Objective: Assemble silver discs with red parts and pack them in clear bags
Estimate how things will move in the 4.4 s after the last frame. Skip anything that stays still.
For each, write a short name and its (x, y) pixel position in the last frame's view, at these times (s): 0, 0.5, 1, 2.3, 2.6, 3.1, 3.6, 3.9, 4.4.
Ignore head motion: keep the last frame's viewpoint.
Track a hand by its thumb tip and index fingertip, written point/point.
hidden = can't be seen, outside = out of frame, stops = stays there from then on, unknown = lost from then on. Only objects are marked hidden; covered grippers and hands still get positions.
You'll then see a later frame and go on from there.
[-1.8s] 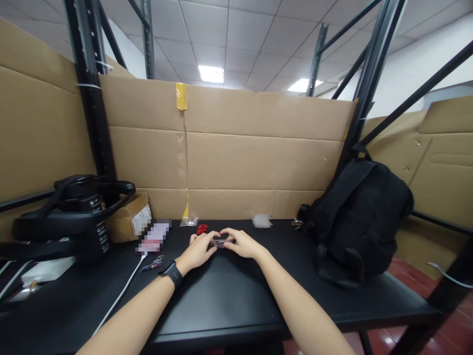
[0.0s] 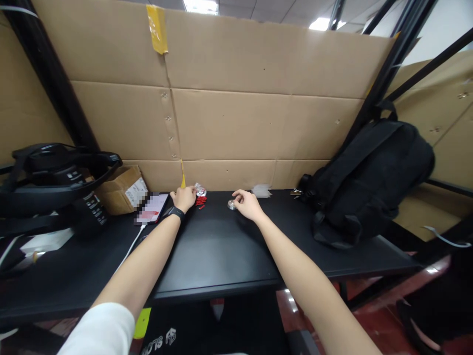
silver disc: (232, 205) (233, 206) (233, 206) (233, 204) (232, 203) (231, 204) (219, 203) (218, 200) (220, 199)
small red part: hidden hidden hidden hidden (225, 223) (225, 224) (215, 201) stops
left hand: (196, 190)/(196, 192) (201, 203)/(208, 202) (199, 196)/(201, 193) (205, 215)/(202, 217) (214, 219)/(217, 217) (223, 222)/(222, 224) (215, 201)/(216, 203) stops
right hand: (235, 203)/(232, 198) (232, 213)/(229, 203) (233, 214)/(229, 206) (231, 211)/(229, 202) (231, 211)/(228, 202) (230, 210)/(227, 201) (219, 211)/(220, 196) (217, 209)/(219, 196) (221, 200)/(220, 205)

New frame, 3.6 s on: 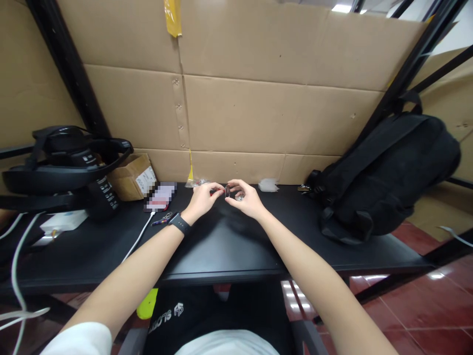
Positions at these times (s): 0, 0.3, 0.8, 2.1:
silver disc: (228, 192) (227, 189) (228, 188) (231, 215)
small red part: (223, 190) (224, 187) (226, 188) (232, 214)
left hand: (223, 191)/(224, 192) (224, 189)/(226, 192) (224, 190)/(224, 191) (205, 205)/(207, 206)
right hand: (227, 200)/(228, 185) (225, 198)/(228, 185) (230, 189)/(228, 194) (240, 204)/(238, 198)

